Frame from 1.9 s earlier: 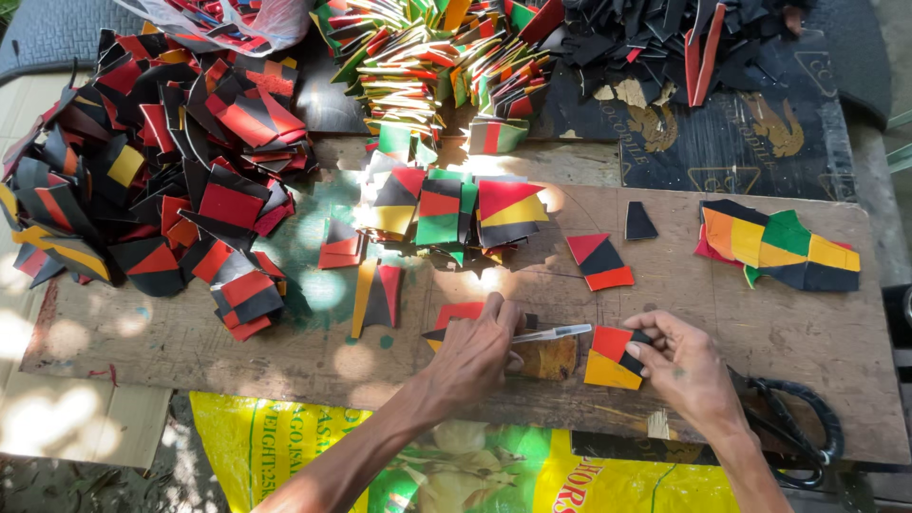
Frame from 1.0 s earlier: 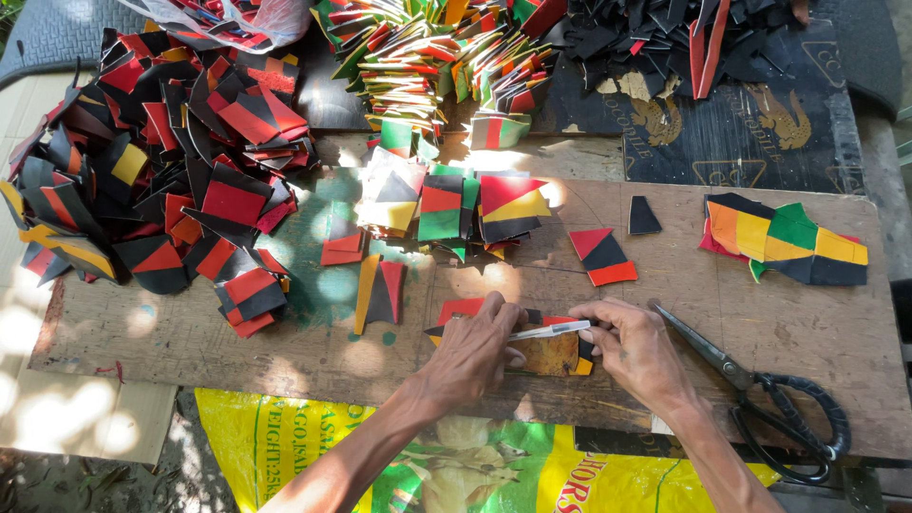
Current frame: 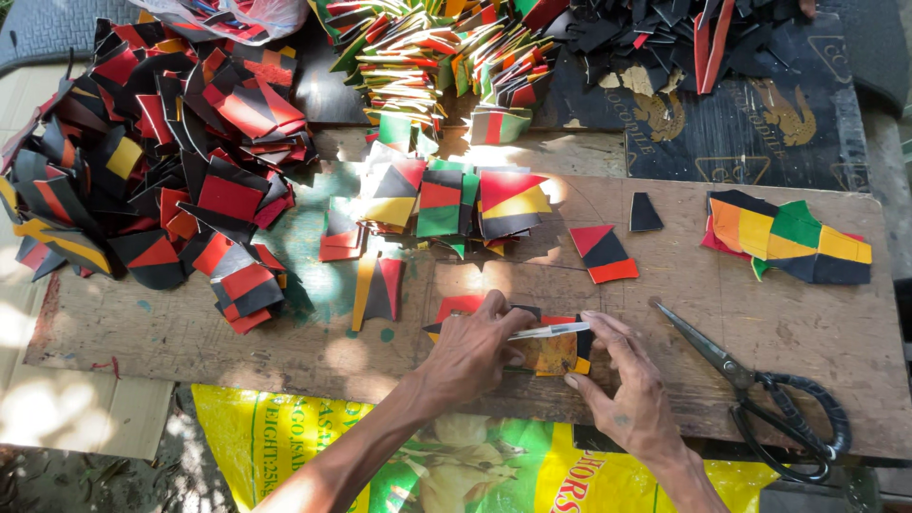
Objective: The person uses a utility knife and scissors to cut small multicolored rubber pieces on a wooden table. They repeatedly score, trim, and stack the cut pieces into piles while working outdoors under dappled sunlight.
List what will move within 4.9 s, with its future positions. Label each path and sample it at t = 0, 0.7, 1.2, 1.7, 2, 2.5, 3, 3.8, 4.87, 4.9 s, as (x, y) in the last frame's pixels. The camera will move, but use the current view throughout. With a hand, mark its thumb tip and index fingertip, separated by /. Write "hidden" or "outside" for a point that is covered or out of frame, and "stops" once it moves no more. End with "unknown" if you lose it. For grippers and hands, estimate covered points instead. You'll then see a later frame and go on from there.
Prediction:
red, black and yellow rubber patch: (580, 348) (577, 346) (573, 346) (575, 346) (571, 342) (570, 330) stops
white translucent pen: (550, 331) (549, 329) (549, 331) (547, 333) (548, 336) (448, 293) stops
left hand: (515, 357)/(530, 321) (515, 357)/(532, 321) (510, 357)/(531, 321) (515, 357)/(530, 326) (496, 358)/(527, 333) (447, 335)/(444, 304) (445, 325)/(447, 302) (444, 326)/(455, 302) (444, 326)/(453, 309) (444, 327)/(452, 310)
right hand: (571, 382)/(587, 314) (562, 383)/(585, 315) (551, 386)/(572, 320) (583, 373)/(580, 328) (588, 371)/(578, 343) (587, 374)/(561, 337) (588, 372)/(558, 338) (586, 369)/(558, 336) stops

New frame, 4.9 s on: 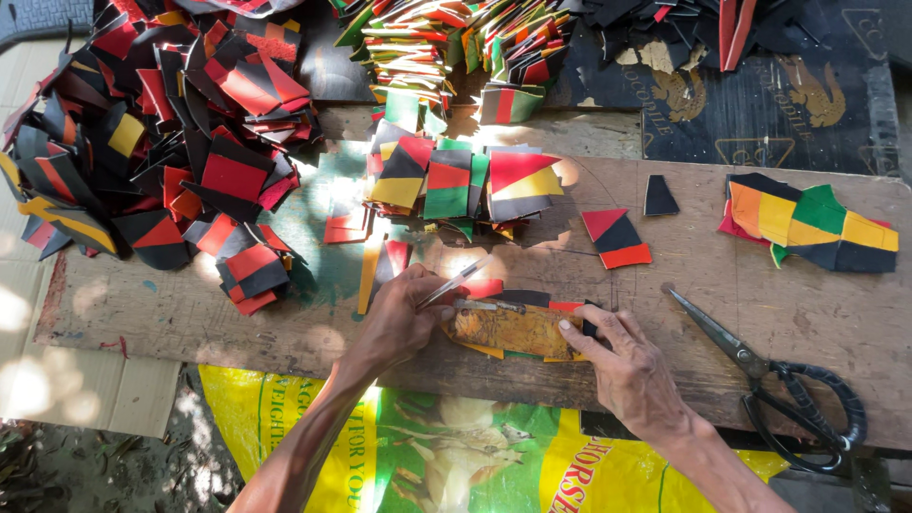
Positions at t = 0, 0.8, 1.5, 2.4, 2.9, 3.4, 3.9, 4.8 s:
red, black and yellow rubber patch: (578, 319) (574, 323) (570, 312) (571, 328) (570, 326) (594, 331) stops
white translucent pen: (455, 281) (457, 283) (456, 285) (458, 282) (457, 281) (458, 281) (410, 286) (458, 234)
left hand: (450, 312)/(458, 295) (450, 311)/(462, 294) (446, 311)/(462, 294) (451, 310)/(459, 293) (448, 310)/(456, 295) (447, 309)/(452, 293) (421, 320)/(430, 303) (499, 273)/(512, 281)
right hand: (596, 351)/(566, 325) (569, 359)/(545, 331) (530, 360)/(531, 329) (586, 343)/(561, 330) (589, 343)/(560, 328) (548, 354)/(511, 313) (525, 366)/(485, 312) (496, 361)/(491, 325)

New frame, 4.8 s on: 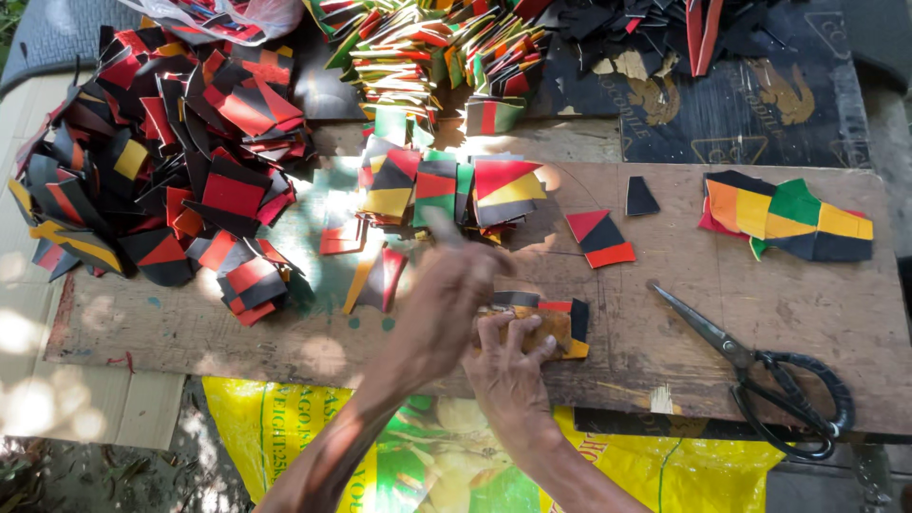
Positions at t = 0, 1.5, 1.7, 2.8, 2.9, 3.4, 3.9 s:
white translucent pen: (445, 235) (608, 341) (592, 324) (589, 276) (590, 279) (589, 270) (569, 277)
left hand: (484, 269)/(498, 277) (573, 349)/(592, 351) (569, 341)/(588, 337) (590, 313)/(592, 302) (587, 316)/(589, 305) (577, 288)/(580, 290) (569, 297)/(573, 294)

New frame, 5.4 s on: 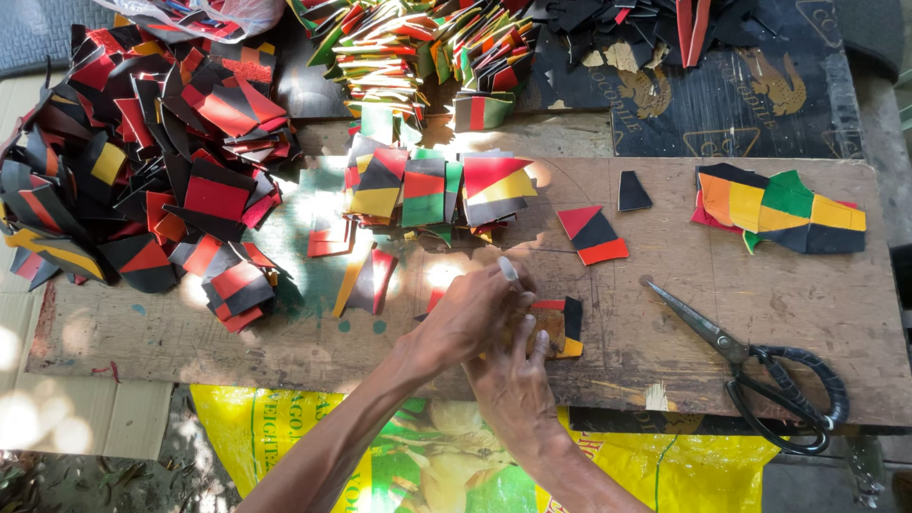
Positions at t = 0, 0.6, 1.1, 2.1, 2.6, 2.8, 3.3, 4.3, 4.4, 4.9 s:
white translucent pen: (509, 272) (463, 245) (500, 296) (512, 288) (511, 288) (513, 290) (515, 292) (521, 293) stops
left hand: (519, 297)/(523, 290) (494, 282)/(498, 272) (503, 328)/(486, 326) (512, 319)/(488, 312) (512, 319)/(486, 310) (514, 322)/(488, 313) (512, 325)/(487, 314) (516, 328)/(490, 320) stops
right hand: (486, 367)/(468, 323) (490, 365)/(469, 321) (535, 364)/(522, 353) (558, 417)/(562, 405) (496, 486)/(490, 478) (482, 500)/(468, 496) (629, 404)/(618, 401) (623, 381)/(619, 374) (616, 370)/(611, 357) (593, 349)/(583, 333)

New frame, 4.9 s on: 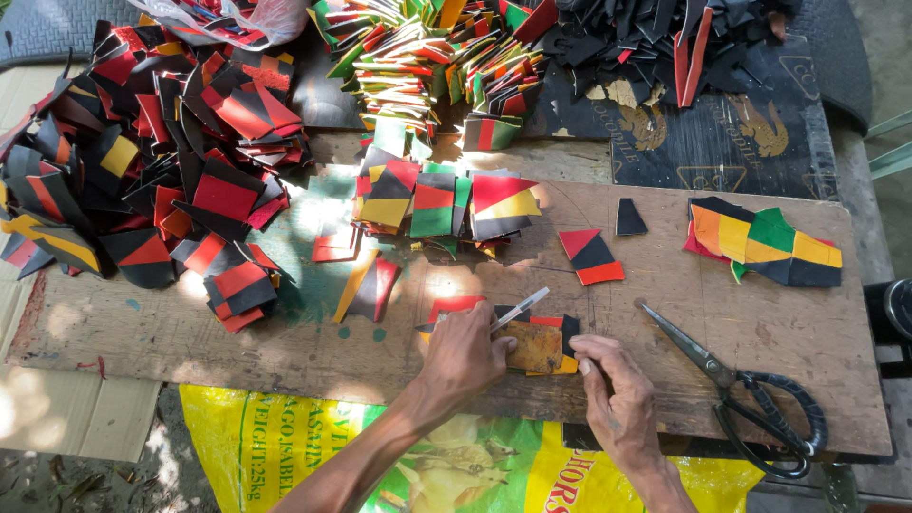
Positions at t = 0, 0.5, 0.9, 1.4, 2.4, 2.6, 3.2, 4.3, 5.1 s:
red, black and yellow rubber patch: (566, 341) (566, 341) (566, 341) (566, 341) (566, 341) (566, 341) (566, 341) (566, 341) (607, 357)
white translucent pen: (519, 309) (453, 280) (375, 323) (369, 317) (368, 320) (369, 314) (475, 313) (498, 310) (499, 312)
left hand: (511, 341)/(487, 332) (449, 315)/(444, 319) (402, 344)/(396, 338) (404, 339)/(398, 335) (403, 342)/(398, 341) (406, 341)/(399, 341) (482, 336)/(475, 326) (499, 343)/(486, 320) (496, 346)/(484, 324)
right hand: (586, 362)/(578, 347) (561, 363)/(553, 342) (561, 362)/(555, 342) (565, 390)/(551, 341) (572, 379)/(555, 346) (572, 378)/(555, 343) (575, 373)/(555, 345) (593, 360)/(598, 313) (647, 406)/(639, 391)

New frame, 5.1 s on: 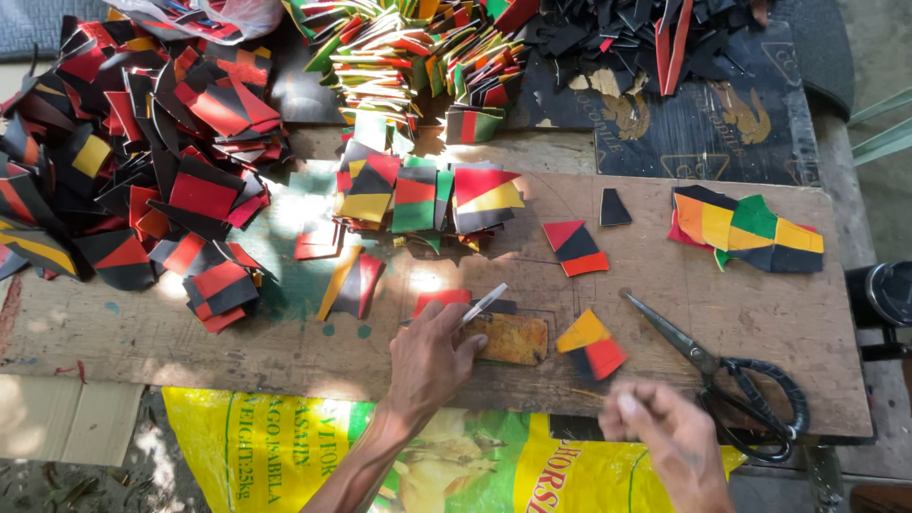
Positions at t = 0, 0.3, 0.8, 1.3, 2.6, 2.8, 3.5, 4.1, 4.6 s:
red, black and yellow rubber patch: (591, 345) (579, 347) (579, 347) (573, 348) (609, 352) (605, 348) (596, 356) (538, 363) (490, 352)
white translucent pen: (483, 304) (481, 299) (481, 298) (478, 298) (385, 291) (364, 309) (364, 333) (353, 341) (353, 341)
left hand: (482, 338)/(468, 316) (481, 337)/(466, 319) (481, 336)/(466, 318) (481, 337)/(466, 321) (381, 325)/(381, 299) (350, 338)/(348, 319) (360, 363)/(340, 339) (539, 381)/(528, 371) (488, 383)/(442, 302)
right hand: (631, 392)/(623, 378) (609, 388)/(623, 339) (598, 388)/(615, 334) (594, 369)/(603, 313) (636, 339)/(629, 324) (632, 341)/(629, 326) (628, 344)/(622, 327) (561, 405)/(562, 384) (744, 421)/(757, 373)

